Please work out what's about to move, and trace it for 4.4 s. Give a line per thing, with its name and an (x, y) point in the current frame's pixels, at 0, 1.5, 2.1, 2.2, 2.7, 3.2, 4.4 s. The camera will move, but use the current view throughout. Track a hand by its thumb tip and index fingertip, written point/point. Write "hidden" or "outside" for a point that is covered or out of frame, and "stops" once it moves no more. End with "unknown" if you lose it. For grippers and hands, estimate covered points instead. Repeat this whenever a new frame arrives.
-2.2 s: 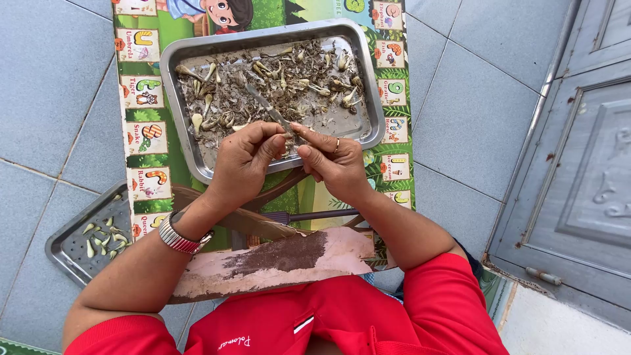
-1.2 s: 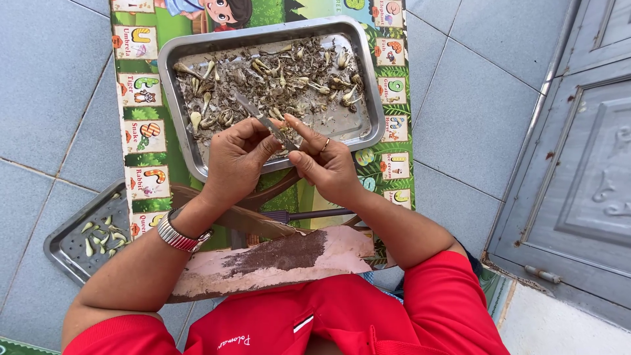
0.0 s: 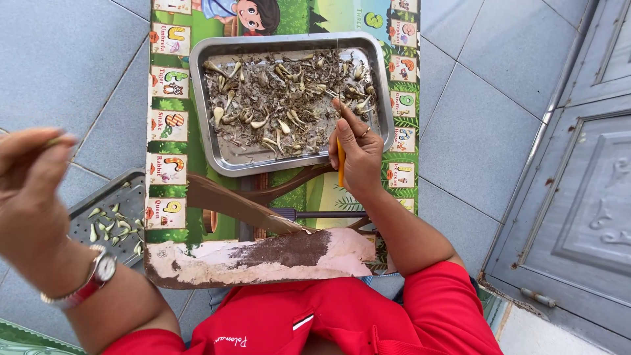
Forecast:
knife with orange handle: (339, 114) (343, 111) (345, 108) (345, 109) (360, 102) (378, 102) (374, 104)
left hand: (66, 139)/(52, 133) (93, 105)/(105, 103) (273, 116)/(267, 117) (275, 118)/(268, 121) (280, 137)/(268, 135) (276, 127)/(275, 119) (348, 97)/(345, 93)
right hand: (341, 125)/(336, 101) (344, 120)/(339, 99) (345, 119)/(340, 99) (345, 119)/(341, 99) (362, 112)/(358, 92) (383, 108)/(382, 90) (374, 106)/(378, 88)

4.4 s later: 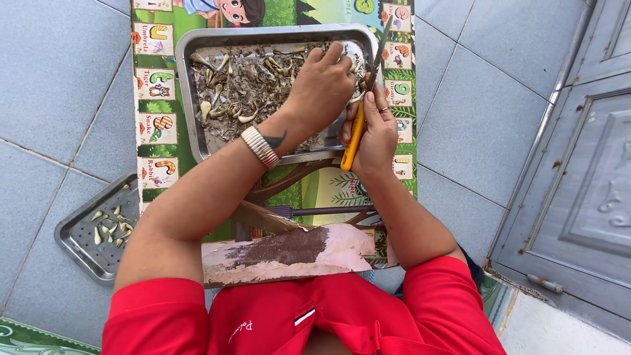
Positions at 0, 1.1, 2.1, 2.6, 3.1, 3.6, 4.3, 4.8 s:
knife with orange handle: (368, 94) (304, 130) (304, 129) (305, 127) (314, 115) stops
left hand: (342, 87)/(338, 84) (290, 114)/(289, 108) (286, 122)/(285, 108) (288, 119)/(285, 108) (286, 119)/(284, 106) (286, 120)/(286, 99) stops
right hand: (367, 97)/(372, 77) (306, 135)/(302, 103) (308, 135)/(301, 103) (308, 134)/(303, 103) (315, 128)/(308, 98) stops

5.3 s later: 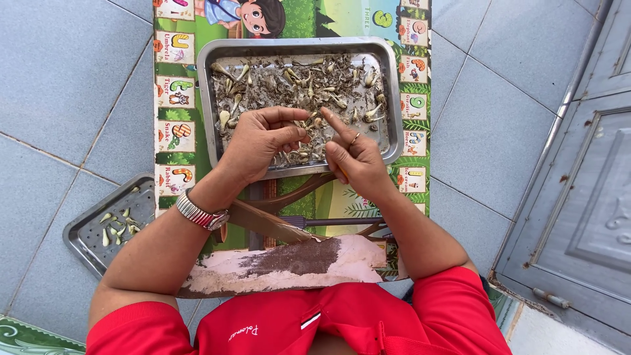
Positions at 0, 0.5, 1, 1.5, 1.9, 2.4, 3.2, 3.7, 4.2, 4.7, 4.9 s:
knife with orange handle: (326, 135) (324, 137) (327, 133) (339, 126) (327, 132) (343, 123) (331, 129) (321, 140) (321, 140) (333, 132) (330, 136)
right hand: (332, 144)/(326, 114) (328, 146)/(325, 113) (334, 141)/(327, 113) (341, 134)/(333, 110) (333, 141)/(326, 115) (343, 132)/(335, 107) (334, 139)/(330, 108) (326, 145)/(325, 111) (326, 148)/(322, 114) (336, 140)/(329, 112) (332, 143)/(328, 111)

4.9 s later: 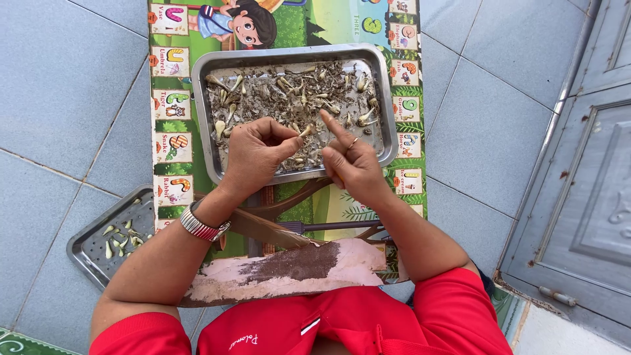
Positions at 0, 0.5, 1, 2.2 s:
knife with orange handle: (323, 142) (318, 143) (329, 133) (335, 128)
small pale shallot bulb: (307, 130) (308, 128) (320, 136) hidden
left hand: (303, 138)/(298, 132) (303, 137)/(298, 131) (315, 146)/(311, 139) (230, 218)/(232, 218)
right hand: (326, 149)/(321, 117) (324, 150)/(317, 121) (325, 145)/(319, 122) (340, 130)/(330, 114)

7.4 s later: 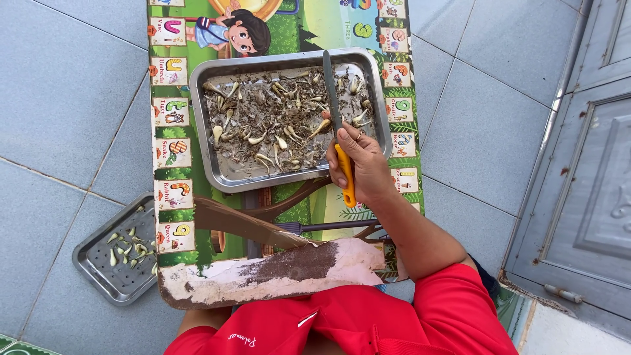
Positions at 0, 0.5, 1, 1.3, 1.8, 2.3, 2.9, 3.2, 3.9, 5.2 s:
knife with orange handle: (337, 128) (333, 128) (333, 131) (329, 133) (327, 136) (325, 136) (317, 143) (315, 146) (328, 137) (317, 146)
small pale shallot bulb: (322, 126) (322, 126) (322, 126) (322, 126) (311, 130) (313, 128) stops
right hand: (340, 131)/(325, 119) (337, 133)/(321, 120) (336, 135)/(320, 121) (334, 137)/(317, 126) (331, 144)/(319, 122) (328, 146)/(321, 118) (322, 150)/(316, 117) (319, 154)/(317, 118) (330, 144)/(325, 113) (318, 156)/(318, 117)

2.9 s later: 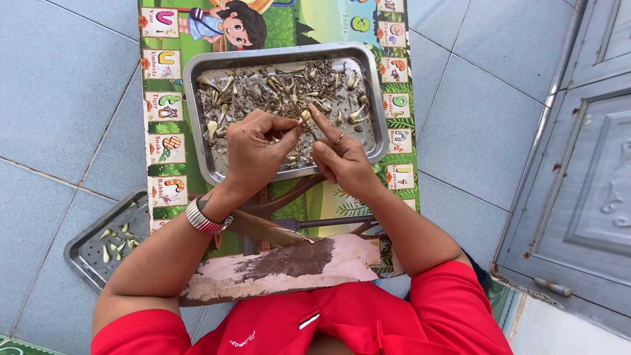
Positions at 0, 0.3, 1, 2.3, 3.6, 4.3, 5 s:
knife with orange handle: (314, 136) (312, 139) (325, 131) (314, 140) (329, 126) (333, 123) (312, 142)
right hand: (318, 144)/(313, 110) (315, 148)/(314, 111) (327, 137)/(322, 106) (314, 149)/(315, 110) (333, 138)/(326, 114) (335, 133)/(333, 105) (313, 150)/(317, 109)

